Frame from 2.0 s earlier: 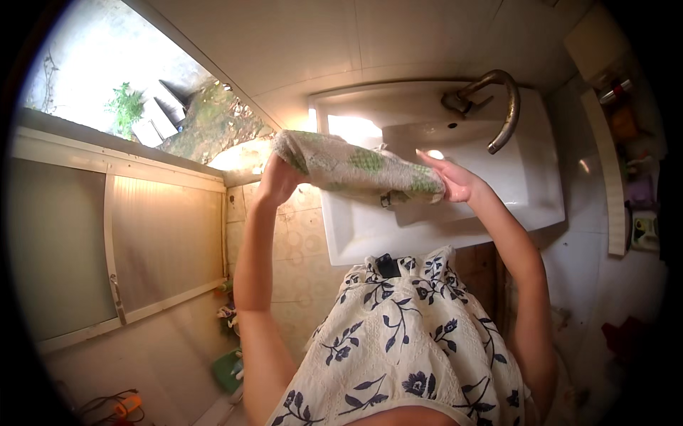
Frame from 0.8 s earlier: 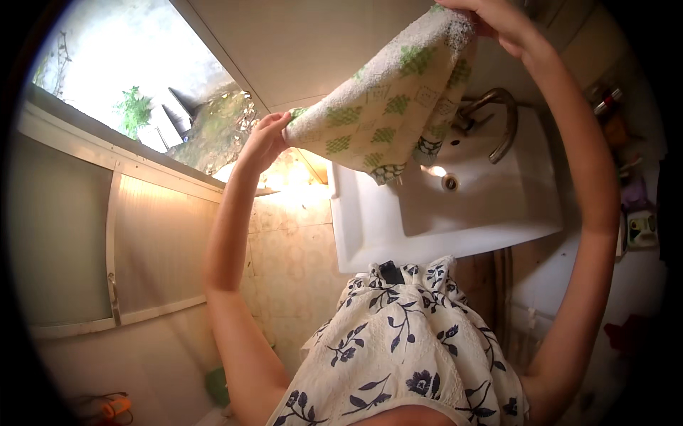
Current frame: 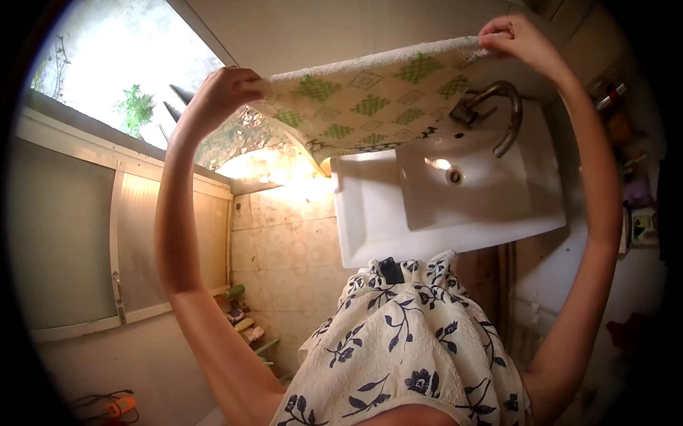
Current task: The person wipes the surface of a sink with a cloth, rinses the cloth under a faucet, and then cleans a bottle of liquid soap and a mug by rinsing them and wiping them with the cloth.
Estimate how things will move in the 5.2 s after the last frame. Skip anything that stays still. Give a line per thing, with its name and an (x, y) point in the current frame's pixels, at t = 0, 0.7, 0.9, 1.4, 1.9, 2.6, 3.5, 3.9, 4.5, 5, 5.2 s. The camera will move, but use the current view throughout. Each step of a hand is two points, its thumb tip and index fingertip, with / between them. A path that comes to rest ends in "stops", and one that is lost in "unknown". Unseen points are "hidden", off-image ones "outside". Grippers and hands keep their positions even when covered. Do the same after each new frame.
white cloth with green pattern: (368, 101) (374, 158) (378, 144) (385, 167) (378, 97) (387, 90) (396, 88) (386, 107) (382, 112) (379, 151) (376, 111)
left hand: (263, 89)/(260, 83) (312, 110)/(307, 114) (311, 147)/(321, 145) (378, 187)/(370, 163) (388, 105)/(378, 89) (390, 94)/(381, 78) (395, 97)/(384, 82) (395, 118)/(382, 106) (389, 123)/(375, 111) (390, 164)/(376, 152) (380, 120)/(369, 111)
right hand: (490, 39)/(491, 42) (457, 87)/(459, 90) (451, 117)/(452, 116) (389, 184)/(394, 161) (390, 106)/(396, 90) (423, 93)/(433, 93) (413, 84)/(430, 68) (398, 100)/(399, 78) (396, 106)/(393, 93) (400, 136)/(391, 121) (389, 100)/(387, 82)

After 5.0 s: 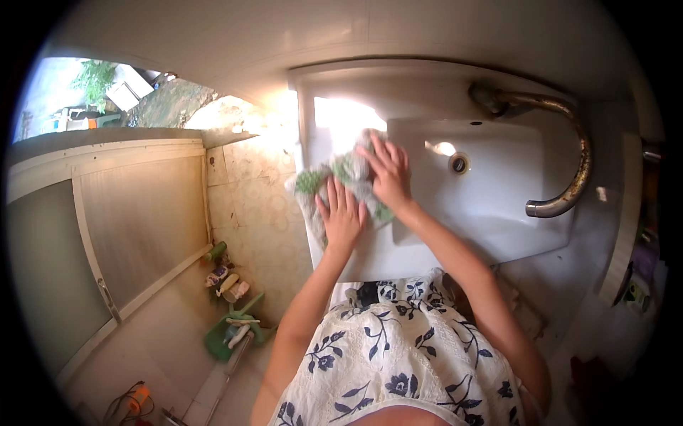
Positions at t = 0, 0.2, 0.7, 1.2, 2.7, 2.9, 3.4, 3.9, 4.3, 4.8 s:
white cloth with green pattern: (346, 182) (345, 118) (349, 197) (321, 150) (331, 155) (350, 198) (392, 243) (484, 262) (511, 250) (527, 247)
left hand: (361, 197)/(343, 179) (351, 130)/(336, 114) (346, 207)/(337, 186) (301, 162)/(278, 144) (334, 165)/(323, 143) (347, 214)/(340, 193) (396, 254)/(389, 236) (492, 270)/(492, 255) (525, 255)/(528, 238) (530, 253)/(536, 236)
right hand: (377, 161)/(365, 142) (364, 101)/(362, 76) (371, 194)/(369, 175) (334, 169)/(331, 148) (337, 160)/(332, 139) (351, 210)/(347, 190) (403, 256)/(402, 240) (495, 269)/(500, 258) (528, 251)/(534, 240) (534, 244)/(541, 233)

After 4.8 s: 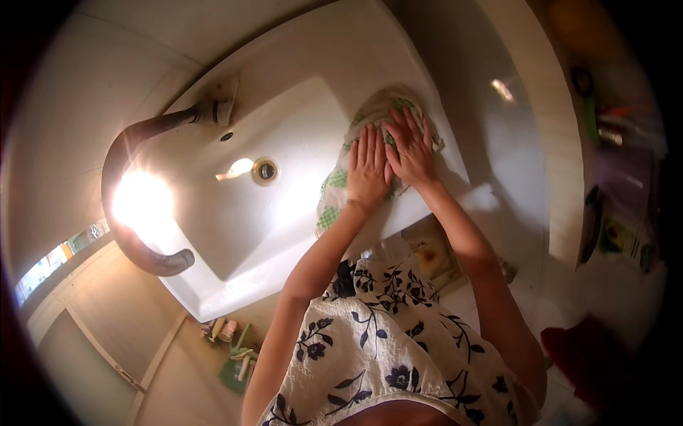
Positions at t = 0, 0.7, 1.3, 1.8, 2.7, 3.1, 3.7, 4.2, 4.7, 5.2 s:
white cloth with green pattern: (376, 149) (428, 2) (486, 58) outside (388, 212) (451, 105) (440, 180) (415, 204) (292, 228) (341, 208)
left hand: (390, 156)/(379, 127) (456, 6)/outside (513, 91)/(518, 81) (509, 2)/outside (455, 248)/(471, 212) (485, 131)/(483, 63) (448, 206)/(457, 186) (404, 235)/(413, 219) (288, 249)/(286, 241) (339, 221)/(346, 206)
right hand: (389, 141)/(388, 119) outside (512, 92)/(518, 83) (511, 3)/outside (462, 235)/(495, 207) (490, 135)/(524, 92) (451, 205)/(462, 189) (409, 234)/(419, 219) (294, 247)/(291, 230) (347, 215)/(356, 202)

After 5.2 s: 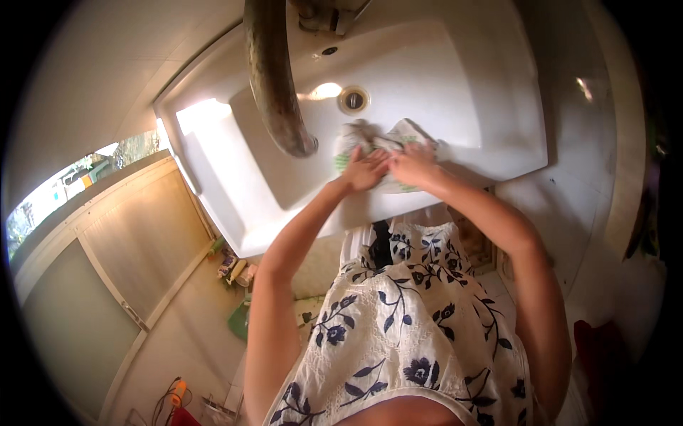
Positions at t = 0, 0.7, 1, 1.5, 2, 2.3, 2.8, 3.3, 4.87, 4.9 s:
white cloth with green pattern: (384, 151) (388, 131) (371, 167) (425, 200) (482, 270) (444, 283) (325, 147) (321, 125) (348, 132) (353, 136)
left hand: (385, 164)/(388, 150) (393, 163)/(391, 141) (374, 198)/(367, 171) (464, 260)/(461, 207) (433, 250)/(417, 192) (385, 266)/(376, 215) (256, 173)/(259, 145) (300, 175)/(304, 154) (339, 155)/(348, 133) (340, 155)/(352, 136)
right hand: (394, 155)/(399, 143) (394, 183)/(396, 150) (391, 197)/(373, 179) (484, 223)/(468, 218) (534, 302)/(523, 255) (510, 305)/(508, 314) (394, 123)/(372, 107) (385, 130)/(369, 114) (370, 139)/(353, 116) (369, 140)/(350, 118)

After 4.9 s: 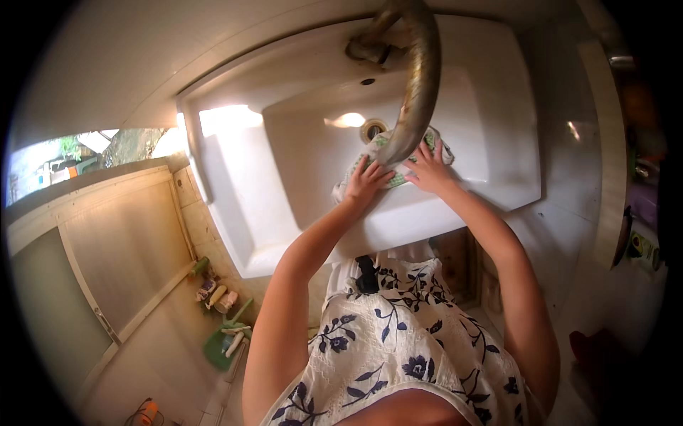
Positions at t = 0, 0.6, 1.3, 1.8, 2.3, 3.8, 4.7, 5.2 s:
white cloth with green pattern: (397, 166) (393, 106) (390, 100) (389, 123) (408, 85) (337, 101) (439, 190) (447, 205)
left hand: (379, 184)/(394, 166) (386, 118)/(394, 90) (339, 112)/(344, 86) (318, 141)/(321, 163) (360, 104)/(359, 96) (261, 128)/(255, 120) (426, 192)/(420, 187) (443, 203)/(436, 192)
right hand: (412, 172)/(400, 148) (426, 105)/(407, 92) (386, 87)/(379, 76) (379, 112)/(363, 124) (439, 71)/(437, 67) (353, 78)/(360, 73) (438, 195)/(437, 191) (454, 148)/(440, 133)

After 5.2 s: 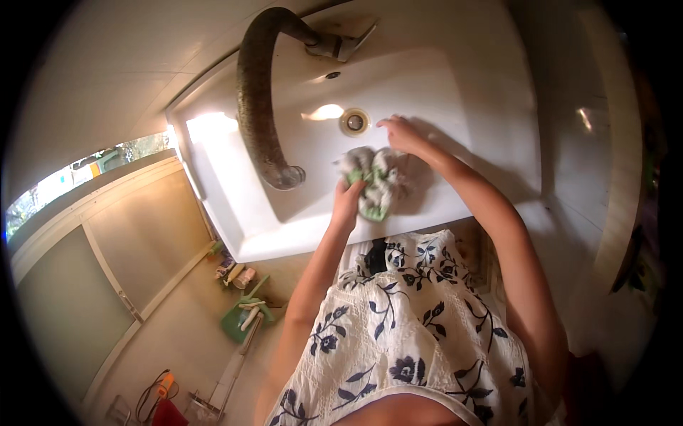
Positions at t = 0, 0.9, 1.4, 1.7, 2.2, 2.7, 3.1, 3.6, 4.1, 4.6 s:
white cloth with green pattern: (370, 181) (309, 212) (312, 213) (313, 214) (317, 214) (314, 222) (316, 231) (307, 195) (265, 224) (280, 247)
metal faucet lever handle: (363, 37) (367, 33) (366, 36) (367, 34) (370, 37) (370, 40) (365, 44) (356, 63) stops
left hand: (363, 178)/(363, 169) (291, 216)/(288, 203) (292, 219)/(290, 207) (295, 219)/(293, 206) (300, 220)/(297, 207) (297, 227)/(293, 213) (298, 236)/(291, 220) (277, 185)/(282, 176) (227, 240)/(239, 225) (246, 250)/(258, 240)
right hand: (391, 131)/(378, 118) (334, 47)/(337, 52) (337, 35)/(337, 46) (343, 31)/(341, 37) (349, 33)/(346, 38) (350, 38)/(344, 48) (333, 57)/(337, 72) (304, 165)/(296, 164) (263, 197)/(274, 172) (301, 231)/(288, 224)

